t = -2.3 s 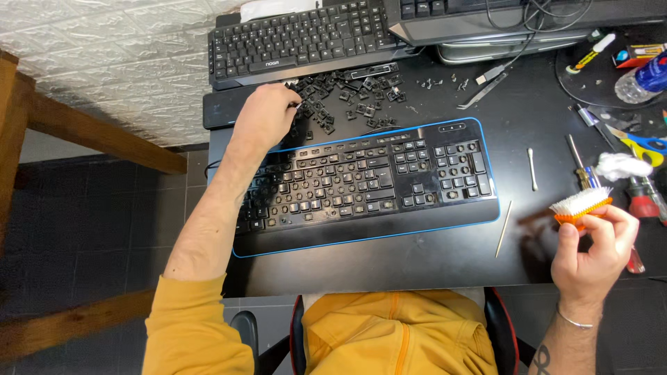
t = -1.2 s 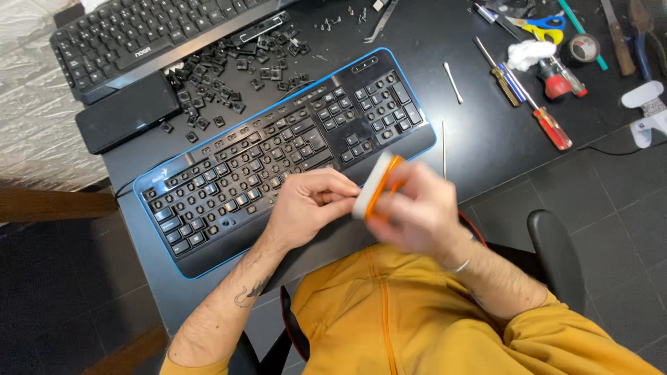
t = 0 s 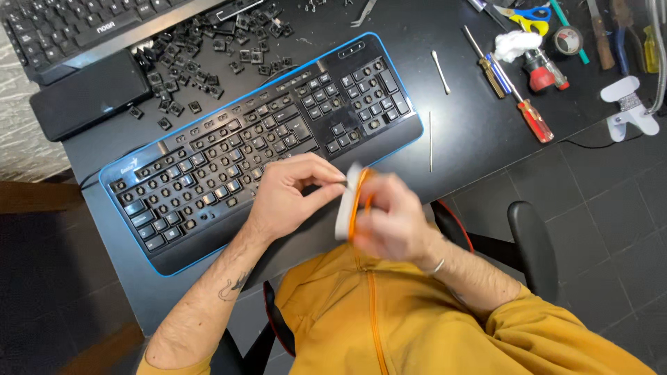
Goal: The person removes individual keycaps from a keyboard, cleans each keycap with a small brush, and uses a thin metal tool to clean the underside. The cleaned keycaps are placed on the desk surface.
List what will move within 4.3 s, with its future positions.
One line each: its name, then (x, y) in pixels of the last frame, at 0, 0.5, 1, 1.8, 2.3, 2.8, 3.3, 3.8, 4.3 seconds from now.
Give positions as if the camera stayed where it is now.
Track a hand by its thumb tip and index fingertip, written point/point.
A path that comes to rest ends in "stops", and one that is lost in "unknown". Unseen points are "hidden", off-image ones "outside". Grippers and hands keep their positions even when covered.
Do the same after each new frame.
orange brush with white bristles: (352, 202) (360, 194) (351, 207) (374, 164) (361, 173) (393, 144) (369, 168) (394, 173) (380, 202)
black keycap: (344, 183) (330, 167) (336, 172) (338, 172) (343, 179) (348, 185) (348, 186) (348, 187) (353, 194)
left hand: (344, 187)/(343, 180) (333, 172)/(336, 156) (337, 179)/(336, 163) (340, 183)/(338, 162) (345, 190)/(347, 167) (350, 196)/(346, 167) (345, 188)/(345, 175) (344, 192)/(348, 176) (352, 201)/(351, 189)
right hand: (346, 225)/(356, 208) (364, 228)/(366, 217) (368, 233)/(362, 224) (376, 185)/(380, 184) (349, 201)/(360, 197) (376, 163)/(386, 163) (359, 187)/(369, 185) (397, 191)/(403, 191) (372, 233)/(383, 225)

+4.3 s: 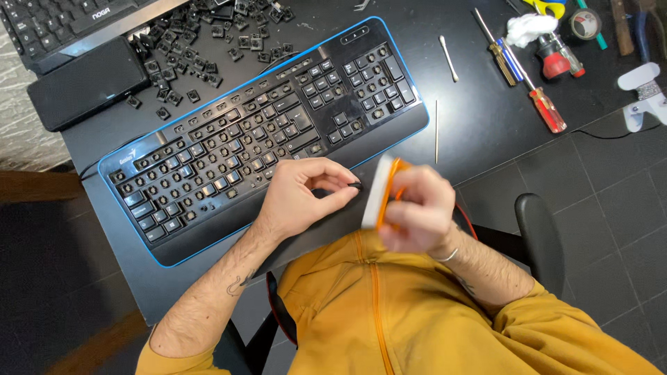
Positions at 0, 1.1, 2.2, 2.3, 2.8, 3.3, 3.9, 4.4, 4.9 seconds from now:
orange brush with white bristles: (382, 194) (388, 160) (380, 162) (396, 139) (374, 160) (373, 163) stops
black keycap: (355, 185) (355, 183) (354, 184) (352, 180) (294, 176) (228, 172) (143, 194) (150, 190) (145, 192)
left hand: (354, 192)/(353, 180) (352, 193)/(353, 172) (356, 190)/(360, 173) (353, 188)/(352, 172) (352, 182)/(352, 170) (238, 179)/(229, 162) (154, 197)/(146, 184) (158, 199)/(148, 182) (153, 200)/(142, 182)
right hand: (373, 226)/(386, 217) (374, 178)/(387, 177) (370, 182)/(383, 184) (384, 156)/(397, 160) (362, 185)/(375, 180) (373, 182)/(382, 177) (376, 179)/(383, 177) (371, 184)/(381, 178) (371, 183)/(381, 178)

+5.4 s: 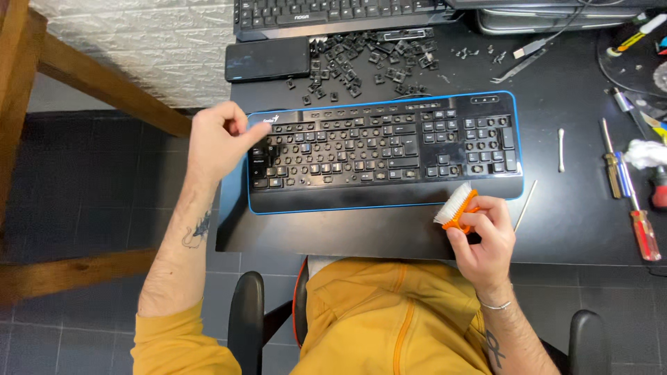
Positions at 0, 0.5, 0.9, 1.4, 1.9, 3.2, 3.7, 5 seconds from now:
orange brush with white bristles: (456, 208) (457, 210) (459, 211) (459, 210) (457, 209) (475, 210) (505, 199) (461, 234)
black keycap: hidden hidden hidden hidden (390, 76) (446, 208) (449, 209) (452, 209)
left hand: (269, 129)/(245, 134) (338, 78)/(340, 70) (358, 60)/(354, 53) (354, 58)/(353, 52) (383, 76)/(395, 65) (443, 218)/(448, 204) (445, 214)/(451, 201) (452, 217)/(462, 205)
right hand: (453, 223)/(460, 224) (452, 227)/(457, 227) (456, 230)/(458, 228) (453, 231)/(457, 230) (453, 231)/(456, 228) (451, 221)/(466, 225) (490, 208)/(498, 217) (450, 262)/(461, 256)

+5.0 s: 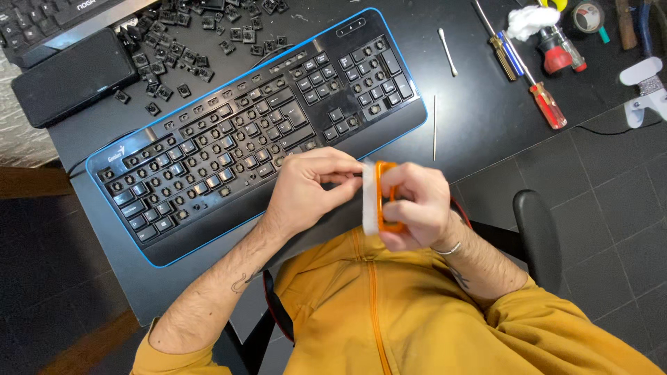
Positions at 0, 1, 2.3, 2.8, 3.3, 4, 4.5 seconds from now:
orange brush with white bristles: (377, 198) (373, 197) (407, 143) (367, 163) (380, 158) stops
black keycap: (359, 174) (356, 173) (362, 185) (322, 148) (203, 90) (230, 109) (231, 122)
left hand: (362, 182)/(366, 166) (358, 183)/(359, 165) (360, 194)/(355, 163) (325, 159)/(324, 136) (215, 99)/(202, 77) (232, 122)/(229, 104) (236, 133)/(230, 113)
right hand: (376, 235)/(386, 218) (375, 231)/(384, 218) (401, 154)/(415, 162) (356, 189)/(372, 183) (374, 180)/(388, 177) stops

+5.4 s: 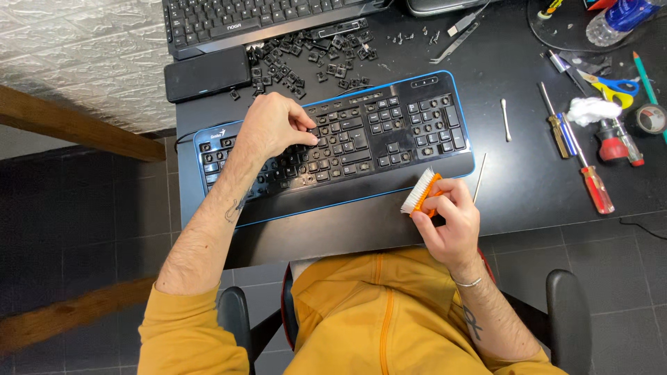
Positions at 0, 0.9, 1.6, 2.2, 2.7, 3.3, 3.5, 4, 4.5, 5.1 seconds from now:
orange brush with white bristles: (421, 193) (421, 193) (421, 193) (421, 193) (421, 192) (420, 196) (421, 197) (421, 196) (421, 195) (433, 215)
black keycap: hidden hidden hidden hidden hidden hidden hidden hidden (352, 96) (409, 187)
left hand: (313, 143)/(313, 125) (312, 141)/(314, 128) (315, 139)/(307, 134) (308, 133)/(306, 135) (294, 136)/(316, 122) (277, 74)/(283, 49) (303, 69)/(314, 53) (307, 66)/(312, 58) (351, 108)/(355, 82) (408, 193)/(411, 179)
right hand: (416, 208)/(423, 211) (416, 210)/(422, 212) (414, 210)/(421, 211) (415, 211)/(422, 212) (416, 210)/(423, 214) (416, 212)/(422, 216) (418, 213)/(424, 216) (419, 216)/(423, 216) (417, 213)/(424, 217) (424, 242)/(431, 238)

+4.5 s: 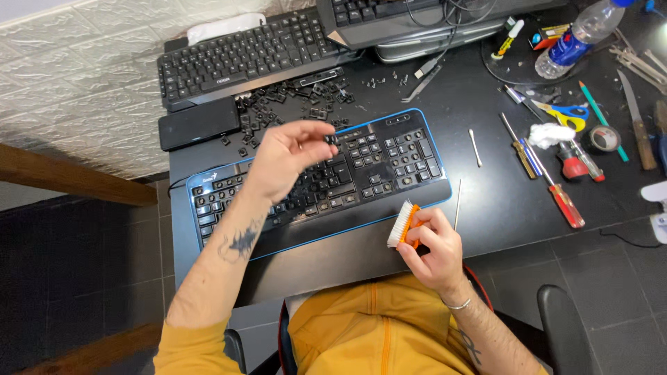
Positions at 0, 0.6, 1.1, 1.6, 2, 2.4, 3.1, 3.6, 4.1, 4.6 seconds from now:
orange brush with white bristles: (404, 224) (416, 244) (404, 253) (427, 235) (410, 259) (439, 222) (433, 219) (440, 220) (462, 208) (497, 198)
black keycap: (331, 140) (391, 217) (395, 230) (394, 231) stops
left hand: (331, 150)/(333, 127) (391, 224)/(393, 210) (394, 238)/(397, 224) (391, 238)/(394, 225) (392, 238)/(396, 225) (396, 243)/(400, 228) (393, 240)/(391, 219) (396, 243)/(395, 219) (399, 246)/(403, 223) (397, 243)/(399, 235)
right hand: (402, 242)/(409, 245) (410, 269)/(417, 265) (387, 280)/(404, 277) (418, 256)/(428, 256) (401, 291)/(412, 280) (427, 235)/(439, 240) (418, 223)/(432, 235) (430, 221)/(442, 233) (453, 199)/(465, 213) (487, 212)/(495, 187)

